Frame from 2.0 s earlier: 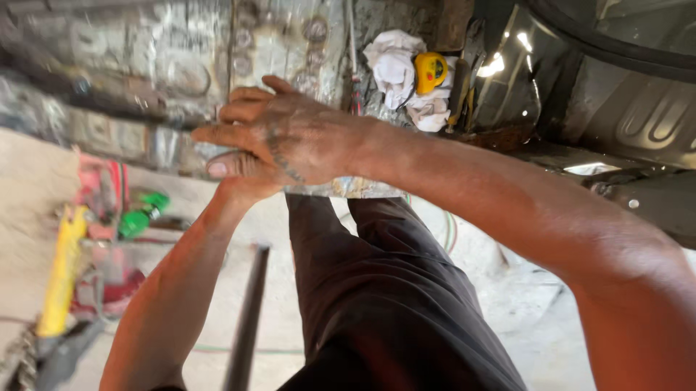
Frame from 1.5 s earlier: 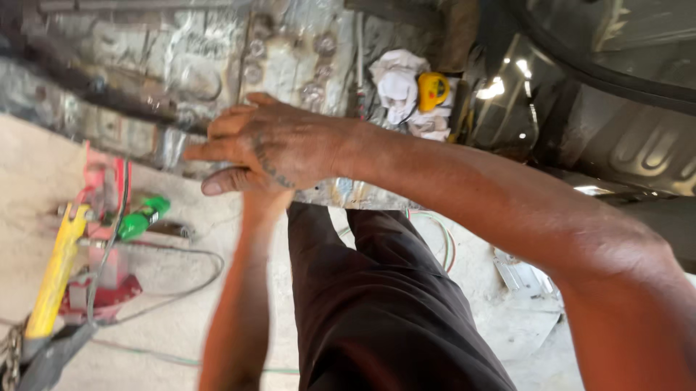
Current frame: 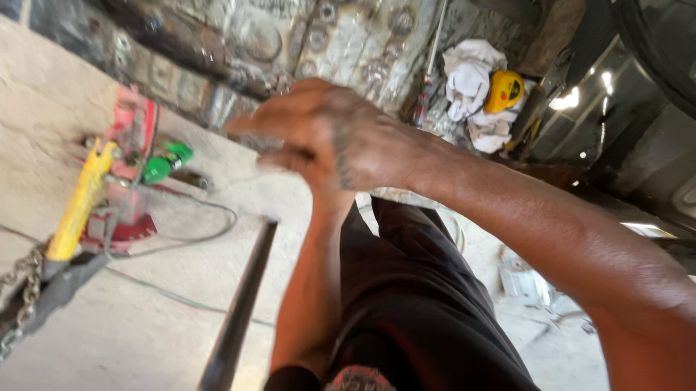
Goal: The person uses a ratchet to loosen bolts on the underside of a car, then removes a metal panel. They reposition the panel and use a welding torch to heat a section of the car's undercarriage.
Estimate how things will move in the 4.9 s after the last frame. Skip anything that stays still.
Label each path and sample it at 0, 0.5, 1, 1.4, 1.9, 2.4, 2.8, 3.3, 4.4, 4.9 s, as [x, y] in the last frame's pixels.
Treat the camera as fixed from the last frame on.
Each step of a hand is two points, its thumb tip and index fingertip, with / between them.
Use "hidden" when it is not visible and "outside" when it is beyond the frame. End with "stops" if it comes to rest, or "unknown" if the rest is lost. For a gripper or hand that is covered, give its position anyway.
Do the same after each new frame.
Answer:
long blue-handled screwdriver: hidden hidden hidden hidden [434, 135] [389, 136] [408, 125] [412, 116] stops
left hand: [354, 136]/[342, 123] [351, 141]/[346, 125] [413, 131]/[398, 135] [431, 151]/[429, 136] [449, 141]/[444, 131] [402, 160]/[380, 126] [368, 192]/[366, 183] [334, 136]/[342, 144] stops
right hand: [262, 169]/[237, 129] [285, 140]/[273, 113] [346, 129]/[324, 101] [363, 137]/[363, 92] [458, 136]/[457, 122] [475, 126]/[463, 107] [477, 125]/[458, 100] [473, 116]/[468, 88] [476, 116]/[454, 89] [477, 118]/[453, 92]

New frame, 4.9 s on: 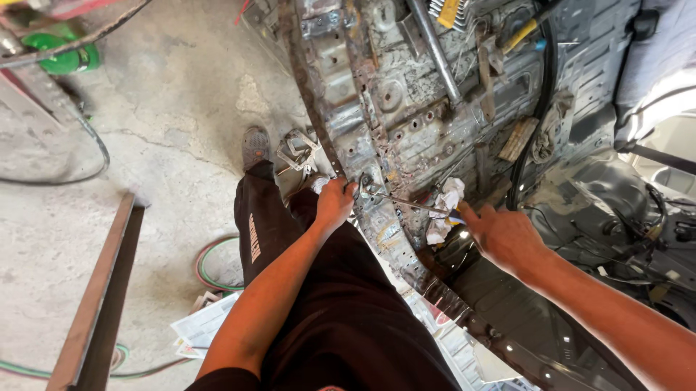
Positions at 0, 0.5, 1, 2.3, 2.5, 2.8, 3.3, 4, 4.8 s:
long blue-handled screwdriver: [431, 210] [430, 207] [431, 214] [431, 209] [431, 212] [432, 210] [430, 209] [432, 213] [502, 208]
left hand: [356, 182]/[348, 190] [356, 181]/[348, 188] [358, 180]/[348, 189] [358, 182]/[347, 189] [357, 184]/[348, 191] [357, 185]/[348, 192] [355, 182]/[346, 188] [355, 189]/[346, 196] [341, 181]/[331, 187]
right hand: [476, 235]/[467, 213] [471, 223]/[468, 212] [472, 234]/[463, 219] [480, 223]/[470, 212] [483, 230]/[465, 213] [478, 235]/[466, 222] [472, 226]/[469, 219] [474, 241]/[464, 230] [477, 238]/[483, 239]

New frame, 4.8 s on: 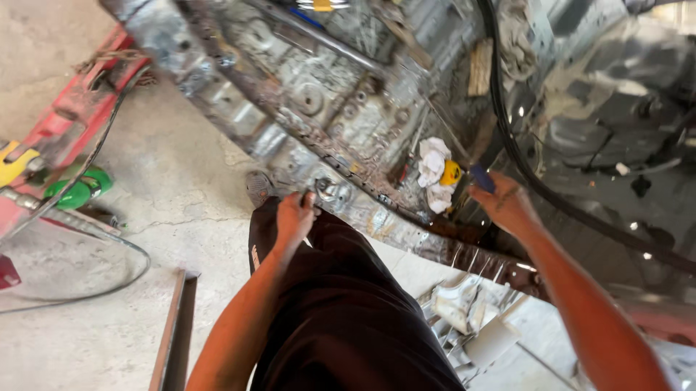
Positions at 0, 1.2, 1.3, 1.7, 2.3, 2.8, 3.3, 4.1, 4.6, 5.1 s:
long blue-handled screwdriver: [461, 152] [446, 145] [450, 143] stops
left hand: [314, 193]/[310, 202] [549, 383]/[554, 369] [548, 390]/[550, 376] [532, 364]/[525, 348] [231, 181]/[235, 195] [221, 134]/[218, 147] [218, 124]/[214, 135] [242, 119]/[239, 139] [251, 154]/[240, 171] [297, 36]/[295, 31]
right hand: [468, 189]/[479, 187] [418, 176]/[436, 147] [418, 176]/[436, 147] [410, 205]/[416, 186] [412, 257]/[412, 246] [350, 296]/[349, 287] [351, 290]/[349, 278] [341, 312]/[339, 301] [323, 302]/[320, 294] [291, 323]/[289, 314]

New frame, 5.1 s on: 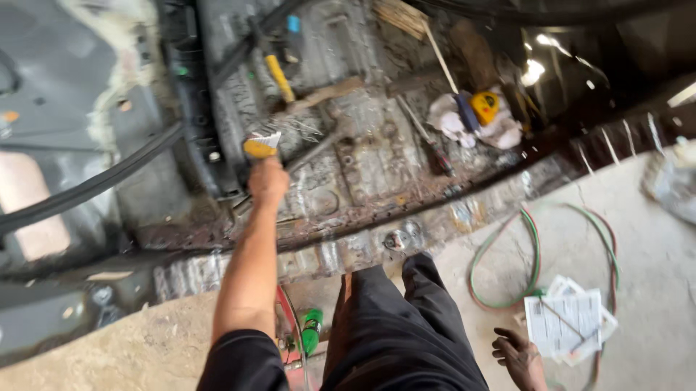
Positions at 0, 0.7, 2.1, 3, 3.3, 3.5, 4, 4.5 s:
brass welding torch with hoses: hidden hidden [437, 255] [562, 315] [557, 311] [573, 313] [534, 283] [595, 285]
blue lighter: hidden hidden hidden [554, 326] [534, 324] [546, 319] [503, 240] [515, 339]
left hand: [282, 168]/[279, 166] [303, 164]/[292, 168] unknown
right hand: [493, 332]/[487, 324] [480, 325]/[476, 317] [447, 255]/[449, 255] [549, 325]/[567, 304] [530, 341]/[553, 312] [514, 346]/[529, 321] [515, 360]/[527, 318] [548, 373]/[600, 325]

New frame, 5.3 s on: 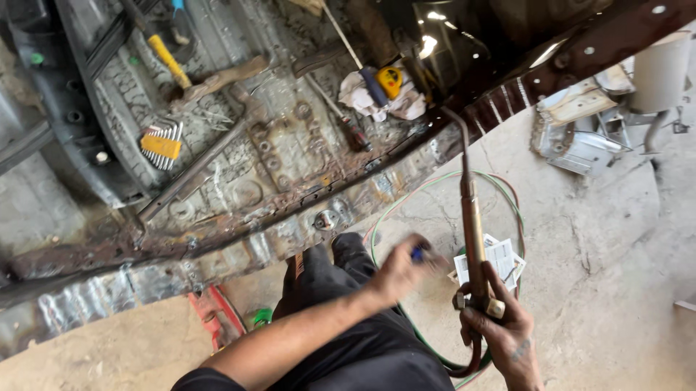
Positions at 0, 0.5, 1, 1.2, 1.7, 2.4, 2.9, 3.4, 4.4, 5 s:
long blue-handled screwdriver: [357, 61] [357, 61] [357, 61] [357, 61] [357, 61] [357, 61] [357, 61] [351, 57] [349, 39] [349, 39]
brass welding torch with hoses: [472, 230] [437, 267] [433, 272] [428, 273] [434, 274] [449, 258] [533, 311] [516, 339] [496, 335] [515, 333]
blue lighter: [418, 254] [374, 171] [378, 175] [379, 179] [393, 186] [417, 189] hidden hidden hidden hidden
yellow tape measure: [389, 81] [389, 81] [389, 81] [389, 81] [389, 81] [389, 81] [391, 78] [403, 80] [393, 57] [393, 57]
white rag: [378, 98] [378, 98] [378, 98] [378, 98] [378, 98] [378, 98] [376, 95] [372, 97] [386, 81] [386, 81]
red-and-black-handled screwdriver: [340, 117] [340, 117] [340, 117] [340, 117] [340, 117] [340, 117] [340, 117] [340, 117] [339, 115] [328, 87]
left hand: [439, 259]/[432, 253] [372, 157]/[377, 155] [375, 154]/[387, 166] [380, 159]/[387, 174] [398, 171]/[399, 183] [426, 179]/[423, 183] [396, 125]/[419, 118] [398, 107]/[410, 103] [334, 140]/[366, 145] [366, 171]/[381, 168]
right hand: [466, 313]/[485, 266] [457, 357]/[464, 312] [450, 357]/[455, 313] [448, 358]/[451, 312] [454, 357]/[456, 314] [464, 337]/[469, 300] [509, 281]/[526, 275] [525, 288]/[531, 288] [491, 353]/[473, 341] [496, 381]/[478, 372]

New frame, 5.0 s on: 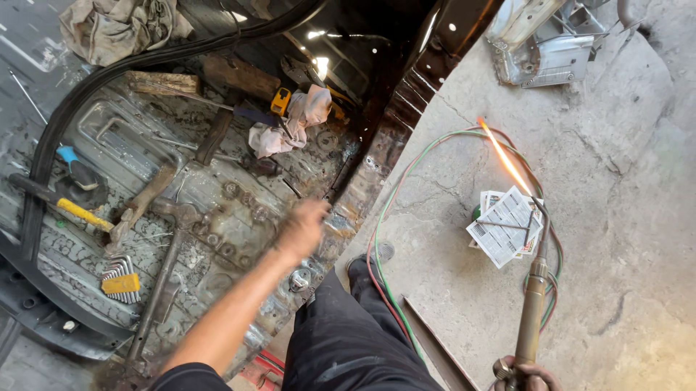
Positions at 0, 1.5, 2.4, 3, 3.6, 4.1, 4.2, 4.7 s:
brass welding torch with hoses: [533, 304] [476, 296] [404, 246] [404, 245] [405, 249] stops
blue lighter: hidden [452, 288] [372, 224] stops
left hand: [316, 214]/[328, 204] [471, 294]/[471, 299] [388, 216]/[387, 218] [391, 218]/[388, 221] stops
right hand: [531, 364]/[511, 358] [485, 379]/[491, 344] [410, 302]/[417, 271] [413, 307]/[420, 274] [416, 311]/[421, 278] [412, 315]/[419, 277] stops

